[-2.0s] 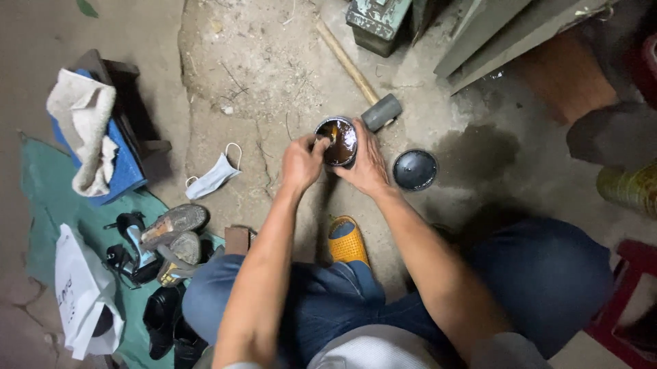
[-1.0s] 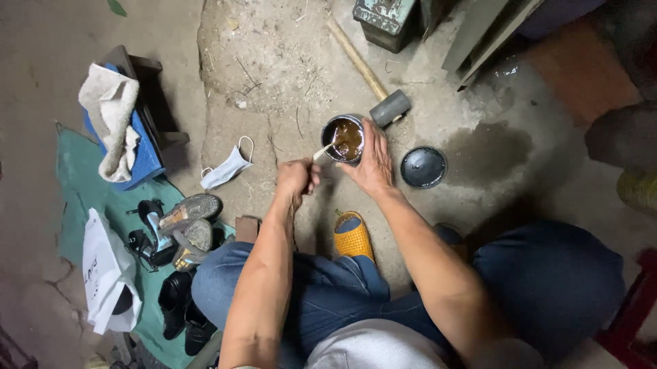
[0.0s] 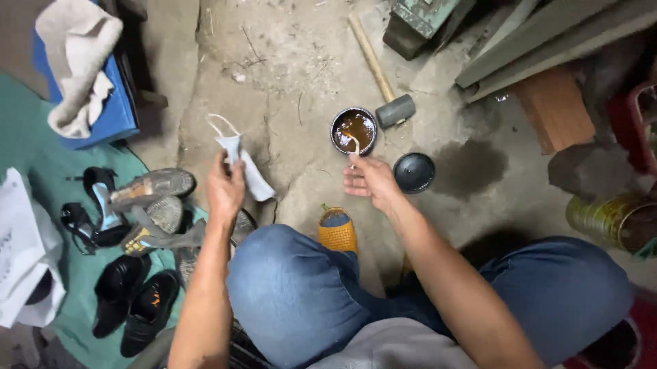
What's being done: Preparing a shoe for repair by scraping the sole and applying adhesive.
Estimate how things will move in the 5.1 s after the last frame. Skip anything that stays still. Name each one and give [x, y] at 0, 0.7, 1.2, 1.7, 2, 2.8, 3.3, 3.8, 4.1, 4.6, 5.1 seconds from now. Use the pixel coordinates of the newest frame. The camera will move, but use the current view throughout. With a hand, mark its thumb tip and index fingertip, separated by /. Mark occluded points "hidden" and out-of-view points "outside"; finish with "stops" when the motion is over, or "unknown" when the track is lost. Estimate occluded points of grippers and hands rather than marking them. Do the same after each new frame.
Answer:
thin white glue brush: [355, 147] [345, 164] [348, 168] [346, 168] [346, 168] [347, 174] [343, 172] [350, 172] [343, 174] [338, 169] [337, 166]
pale blue face mask: [244, 167] [331, 179] [343, 183] [349, 180] [342, 182] [339, 190] [330, 207] [331, 201] [322, 212] [324, 200] [319, 190]
left hand: [239, 162]/[230, 151] [326, 172]/[323, 168] [329, 178]/[332, 179] [335, 170]/[340, 178] [336, 175]/[335, 180] [332, 182]/[332, 190] [336, 188]/[339, 194] [333, 188]/[333, 191] [332, 188]/[318, 200] [328, 189]/[327, 194] [314, 174]/[314, 192]
right hand: [351, 153]/[350, 162] [335, 177]/[332, 183] [326, 195]/[326, 203] [325, 196]/[324, 206] [333, 198]/[335, 202] [335, 198]/[332, 207] [329, 198]/[330, 195] [331, 182]/[332, 190] [331, 178]/[330, 183] [325, 181]/[324, 183] [322, 200]/[321, 190]

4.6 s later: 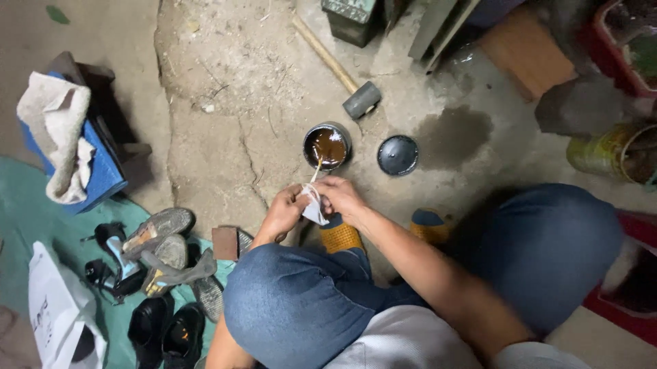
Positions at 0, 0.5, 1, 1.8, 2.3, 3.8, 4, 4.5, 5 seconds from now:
pale blue face mask: [313, 205] [307, 196] [309, 196] [314, 206] [293, 200] [236, 181] stops
metal glue can with yellow handle: hidden hidden hidden hidden outside outside outside [536, 15] [502, 163]
left hand: [314, 193]/[314, 198] [299, 182]/[303, 199] [307, 189]/[309, 201] [305, 206]/[310, 212] [276, 210]/[282, 218] [211, 240]/[207, 226] [214, 245]/[207, 232] [235, 237]/[231, 218] [266, 207]/[260, 183]
right hand: [312, 186]/[313, 187] [312, 204]/[312, 195] [314, 189]/[321, 197] [316, 181]/[322, 192] [380, 151]/[387, 152] outside outside outside [550, 113]/[523, 136]

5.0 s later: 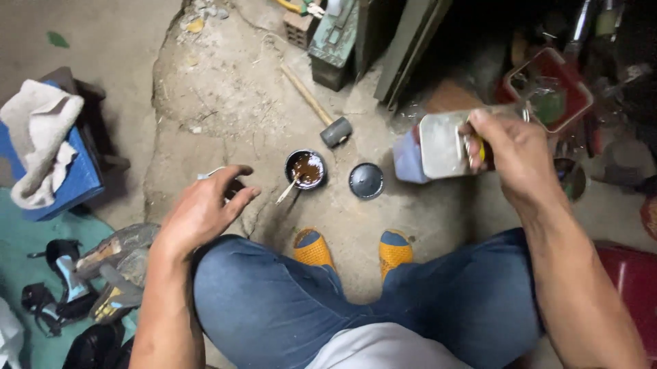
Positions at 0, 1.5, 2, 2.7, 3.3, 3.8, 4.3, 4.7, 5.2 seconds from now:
metal glue can with yellow handle: [448, 146] [192, 167] [189, 172] [194, 174] [196, 173] [194, 171] stops
small metal screw cap: hidden [195, 140] [203, 144] [213, 150] [211, 147] [210, 146] [223, 129] [338, 130] [384, 144]
left hand: [258, 190]/[251, 174] [208, 198]/[180, 160] [213, 197]/[179, 159] [210, 198]/[173, 158] [211, 201]/[177, 163] [209, 201]/[174, 161] stops
right hand: [475, 112]/[461, 133] [200, 162]/[193, 155] [196, 156]/[209, 139] [206, 159]/[208, 140] [206, 162]/[210, 141] [207, 155]/[217, 139] [227, 126]/[224, 125] [339, 129]/[336, 135] [382, 146]/[382, 137]

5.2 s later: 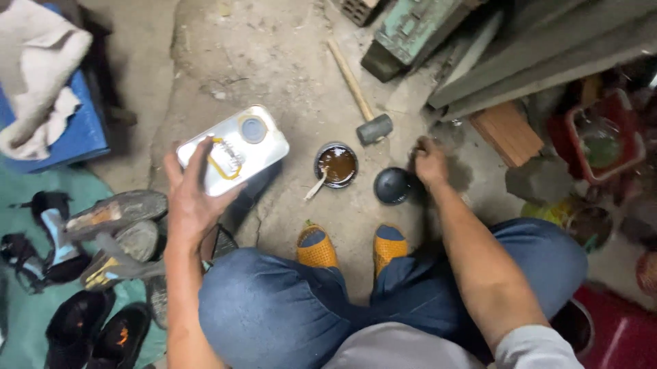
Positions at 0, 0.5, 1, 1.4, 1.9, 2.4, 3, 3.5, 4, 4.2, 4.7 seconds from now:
metal glue can with yellow handle: [233, 151] [230, 150] [228, 151] [227, 152] [224, 153] [227, 150] [233, 153] [231, 154] [234, 148] [231, 158] [246, 192]
translucent plastic inner plug: [253, 129] [253, 129] [251, 128] [250, 128] [249, 128] [297, 112] [411, 162] [391, 182] stops
left hand: [244, 188]/[207, 138] [244, 185]/[209, 138] [244, 186]/[210, 139] [244, 186]/[208, 140] [244, 186]/[208, 139] [243, 186]/[192, 143] [250, 186]/[167, 147] [249, 183]/[169, 148] [255, 180]/[192, 152] [249, 194]/[175, 162] [247, 228]/[192, 175]
right hand: [420, 149]/[420, 139] [278, 149]/[271, 144] [258, 142]/[255, 130] [259, 131]/[258, 128] [252, 145]/[256, 129] [286, 125]/[301, 113] [405, 165]/[416, 156] [391, 189]/[400, 179] [326, 191]/[357, 145] [320, 192]/[354, 145] [332, 193]/[338, 139]

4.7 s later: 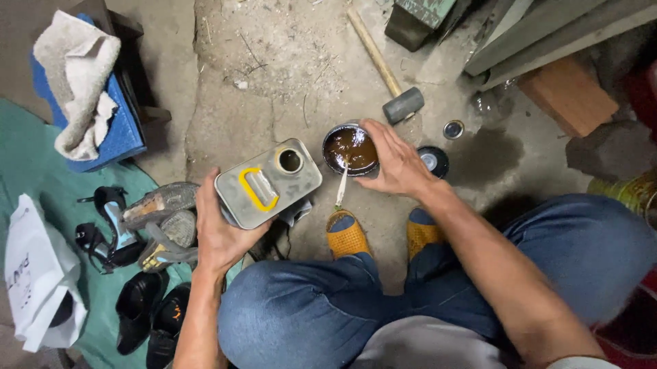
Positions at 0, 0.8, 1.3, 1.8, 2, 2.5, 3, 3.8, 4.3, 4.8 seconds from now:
round black glue pot: [350, 150] [344, 158] [338, 168] [337, 167] [337, 165] [348, 149] [364, 138] [371, 131] stops
metal glue can with yellow handle: [268, 183] [289, 190] [291, 193] [291, 196] [286, 193] [283, 180] [297, 161] [301, 164] [305, 162] [310, 159]
left hand: [272, 219]/[215, 170] [274, 230]/[247, 160] [274, 236]/[258, 158] [267, 238]/[249, 158] [264, 243]/[239, 158] [277, 221]/[229, 158] [293, 199]/[245, 138] [294, 199]/[257, 138] [295, 195]/[264, 129] [300, 194]/[272, 126]
right hand: [358, 181]/[361, 123] [355, 188]/[353, 132] [347, 196]/[341, 140] [344, 198]/[342, 138] [344, 196]/[342, 140] [351, 180]/[362, 125] [361, 168]/[377, 115] [353, 192]/[354, 133] [347, 192]/[340, 133] [349, 182]/[353, 144]

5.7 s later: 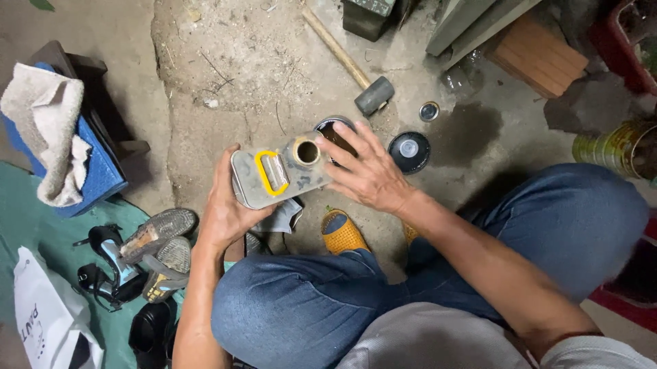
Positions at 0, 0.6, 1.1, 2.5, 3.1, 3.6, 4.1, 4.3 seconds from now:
metal glue can with yellow handle: [280, 171] [284, 173] [283, 173] [279, 173] [275, 176] [271, 177] [261, 172] [251, 165]
left hand: [279, 205]/[236, 144] [279, 207]/[240, 145] [280, 206]/[238, 145] [276, 207]/[233, 148] [277, 210]/[232, 152] [272, 210]/[228, 153] [273, 207]/[213, 160] [264, 201]/[197, 161]
right hand: [321, 186]/[324, 165] [328, 190]/[316, 144] [319, 194]/[308, 158] [315, 197]/[307, 157] [305, 193]/[306, 164] [295, 205]/[295, 161] [326, 144]/[335, 115] [370, 126]/[378, 103]

